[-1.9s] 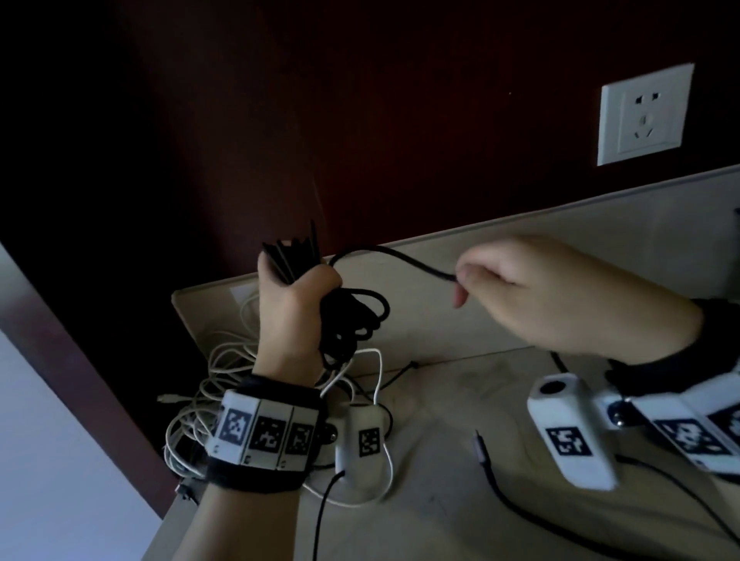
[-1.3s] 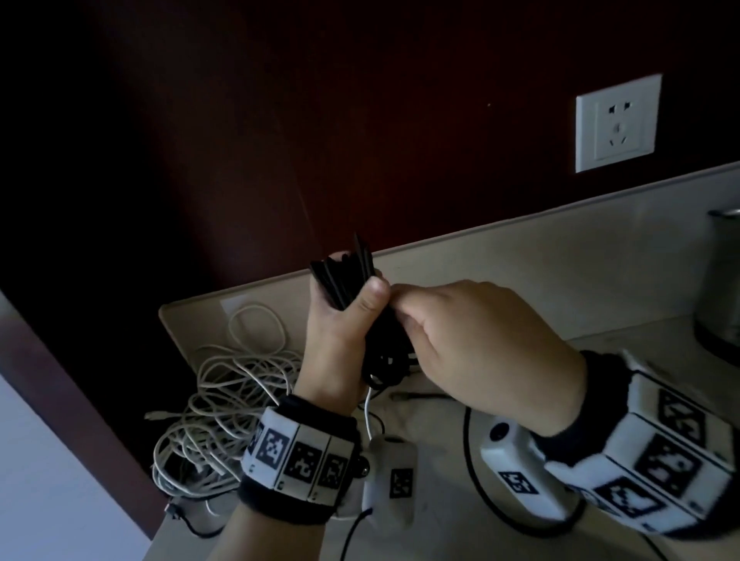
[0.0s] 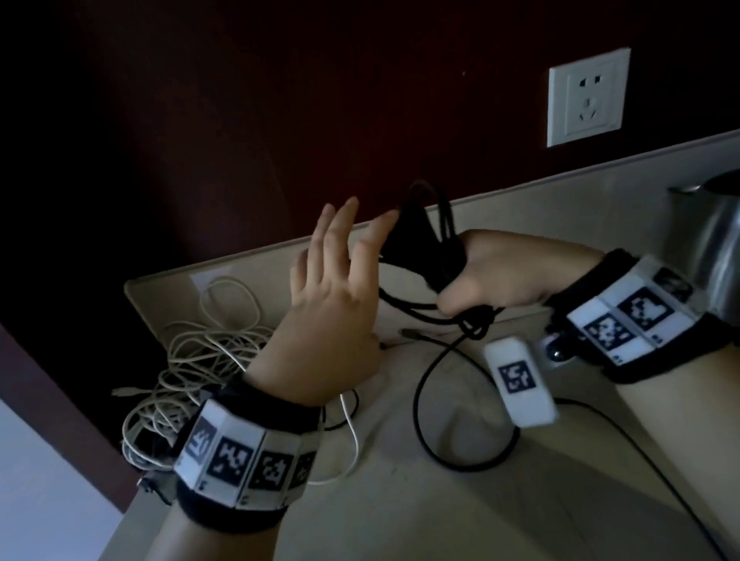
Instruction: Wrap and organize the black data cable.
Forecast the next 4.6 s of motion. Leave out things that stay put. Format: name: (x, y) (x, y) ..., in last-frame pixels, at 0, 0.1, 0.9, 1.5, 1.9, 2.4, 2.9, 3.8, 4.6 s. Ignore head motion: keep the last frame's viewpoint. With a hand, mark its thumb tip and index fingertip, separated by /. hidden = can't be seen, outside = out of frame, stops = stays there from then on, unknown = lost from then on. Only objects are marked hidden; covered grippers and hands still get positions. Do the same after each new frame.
thick black data cable: (434, 260) (444, 251) (439, 330) (339, 258) (311, 233) (412, 334) (421, 299) (411, 319) (349, 273)
left hand: (360, 328)/(393, 213) (371, 328)/(384, 212) (405, 324)/(397, 319) (358, 281)/(375, 265) (314, 224)/(336, 231) (394, 326)/(384, 320) (411, 327)/(402, 300) (393, 334)/(381, 322) (324, 289)/(327, 287)
right hand: (433, 314)/(462, 295) (449, 299)/(464, 288) (398, 316)/(404, 316) (391, 203)/(384, 250) (393, 257)/(369, 263) (369, 306)/(381, 300) (396, 257)/(397, 267) (389, 259)/(378, 270) (375, 285)/(385, 310)

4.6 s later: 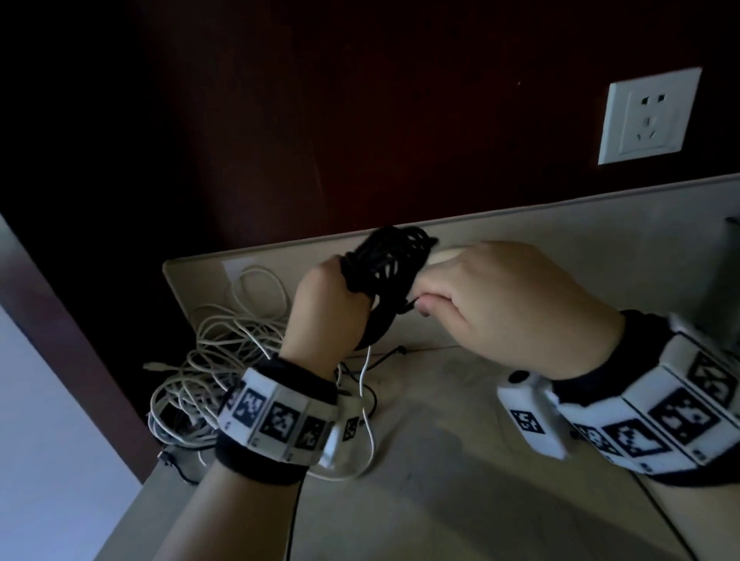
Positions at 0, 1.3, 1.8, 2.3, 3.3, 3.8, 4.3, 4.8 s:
thick black data cable: (385, 275) (404, 267) (373, 257) (396, 263) (391, 262) (386, 260) (407, 279) (438, 305)
left hand: (357, 288)/(360, 287) (407, 269)/(412, 256) (382, 259)/(404, 253) (396, 272)/(429, 266) (402, 267)/(423, 258) (391, 240)/(397, 232) (402, 307)/(417, 261) (418, 272)/(429, 287)
right hand: (413, 290)/(419, 316) (445, 266)/(447, 273) (445, 231)/(442, 221) (451, 253)/(437, 273) (440, 267)/(412, 248) (415, 249)/(421, 261) (415, 273)/(413, 251) (416, 302)/(422, 292)

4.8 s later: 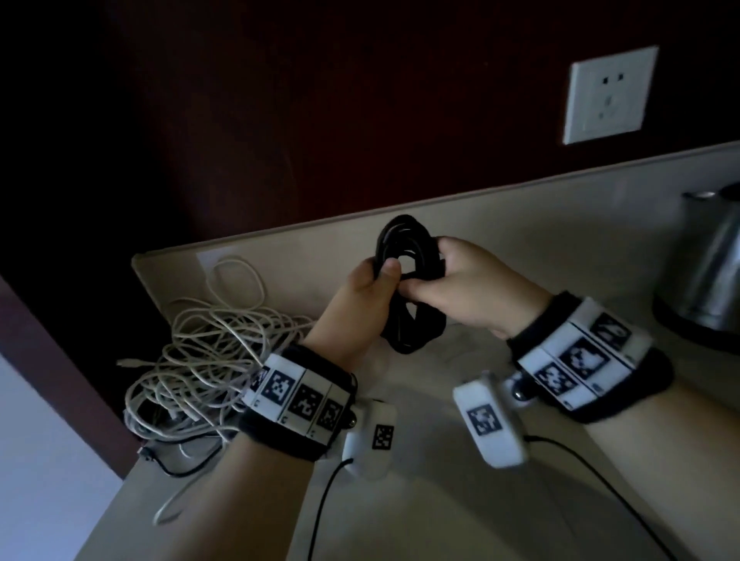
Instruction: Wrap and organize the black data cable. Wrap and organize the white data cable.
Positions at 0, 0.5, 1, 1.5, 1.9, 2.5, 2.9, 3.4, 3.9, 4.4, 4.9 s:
thick black data cable: (409, 283) (639, 348) (734, 383) (694, 380) (673, 380) (731, 388) (737, 384) (719, 382) (701, 380) stops
white data cable: hidden hidden hidden hidden hidden hidden hidden hidden (294, 362) (289, 349) (279, 330)
left hand: (393, 254)/(405, 270) (601, 300)/(601, 332) (672, 338)/(666, 356) (639, 352)/(641, 348) (620, 342)/(637, 342) (662, 335)/(682, 350) (647, 329)/(656, 330) (504, 305)/(515, 307) (273, 259)/(287, 262) (221, 238)/(239, 247) (179, 253)/(205, 252)
right hand: (391, 283)/(397, 274) (609, 330)/(604, 326) (682, 362)/(665, 346) (630, 349)/(615, 341) (627, 367)/(614, 344) (680, 357)/(660, 338) (678, 348)/(674, 344) (564, 328)/(582, 299) (292, 329)/(325, 324) (316, 335)/(341, 322) (356, 259)/(370, 258)

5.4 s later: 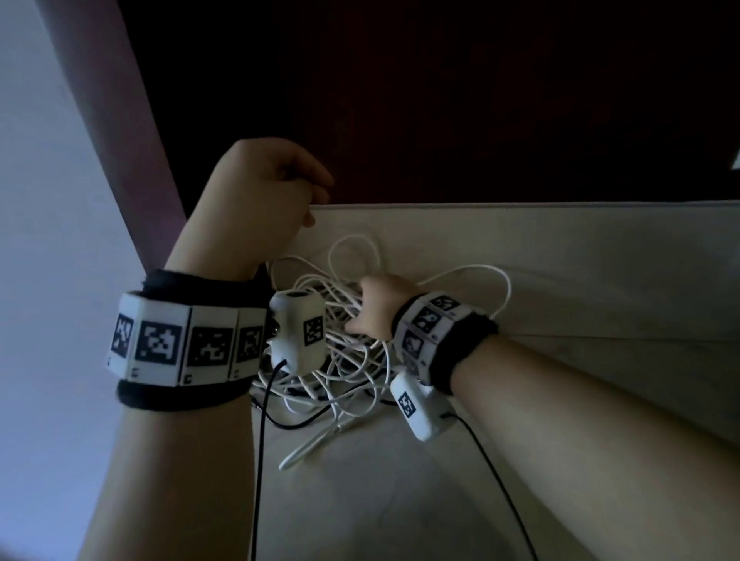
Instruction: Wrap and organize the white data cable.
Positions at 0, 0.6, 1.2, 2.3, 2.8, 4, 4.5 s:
white data cable: (370, 312) (711, 115) (697, 187) (641, 235) outside (569, 318) (562, 354)
left hand: (303, 185)/(332, 181) (451, 185)/(461, 177) (414, 267)/(372, 257) (414, 260)/(409, 244) (525, 309)/(522, 299) (499, 247)/(522, 240) (576, 272)/(564, 288)
right hand: (344, 319)/(361, 297) (734, 108)/outside (712, 178)/(731, 211) (652, 246)/(654, 254) outside (519, 375)/(505, 364) (541, 305)/(537, 318)

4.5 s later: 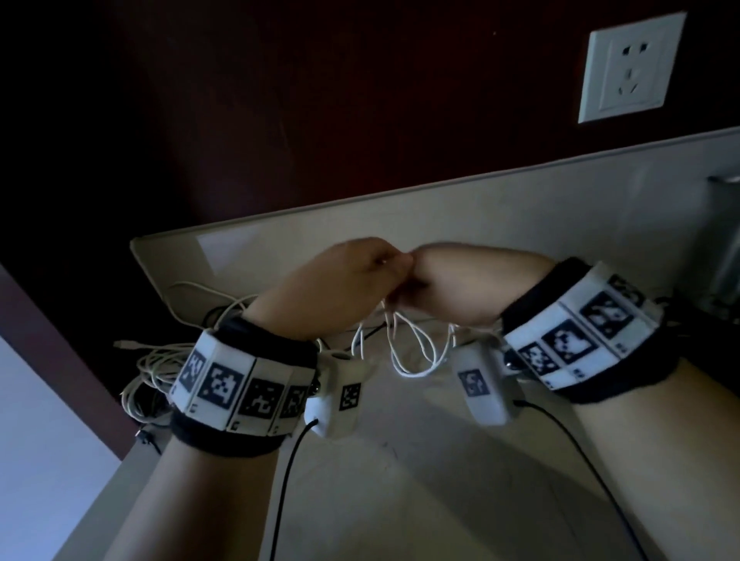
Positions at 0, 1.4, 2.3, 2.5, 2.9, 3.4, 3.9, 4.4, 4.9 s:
white data cable: (416, 341) (392, 313) (403, 323) (414, 331) (419, 344) (415, 333) (401, 308) (411, 333) (437, 322)
left hand: (409, 258)/(410, 275) (344, 197)/(360, 227) (317, 221)/(328, 234) (340, 232)/(342, 248) (362, 206)/(352, 249) (284, 194)/(278, 221) (288, 185)/(294, 201) (349, 186)/(367, 220) (258, 186)/(262, 209)
right hand: (396, 294)/(394, 309) (357, 280)/(352, 260) (374, 242)/(374, 256) (391, 226)/(391, 244) (372, 218)/(405, 251) (399, 215)/(402, 232) (404, 245)/(431, 272) (371, 277)/(363, 292) (426, 262)/(456, 247)

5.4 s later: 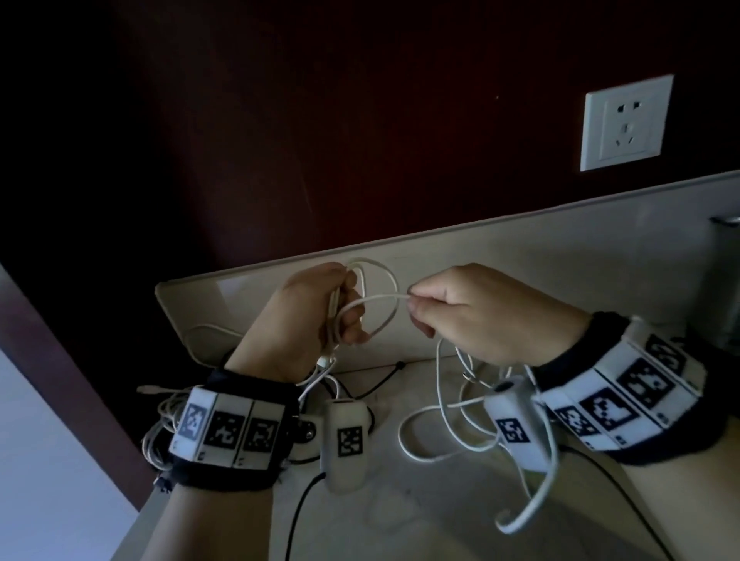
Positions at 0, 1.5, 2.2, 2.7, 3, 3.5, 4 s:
white data cable: (445, 376) (441, 372) (427, 369) (427, 373) (406, 305) (438, 388) (432, 356)
left hand: (344, 271)/(355, 291) (279, 237)/(273, 264) (316, 244)/(312, 271) (277, 237)/(265, 265) (261, 225)/(262, 255) (387, 248)/(397, 296) (327, 251)/(340, 289)
right hand: (405, 299)/(432, 334) (500, 227)/(499, 243) (426, 265)/(435, 261) (415, 271)/(409, 308) (437, 295)/(459, 316) (395, 322)/(391, 308) (424, 280)/(426, 313)

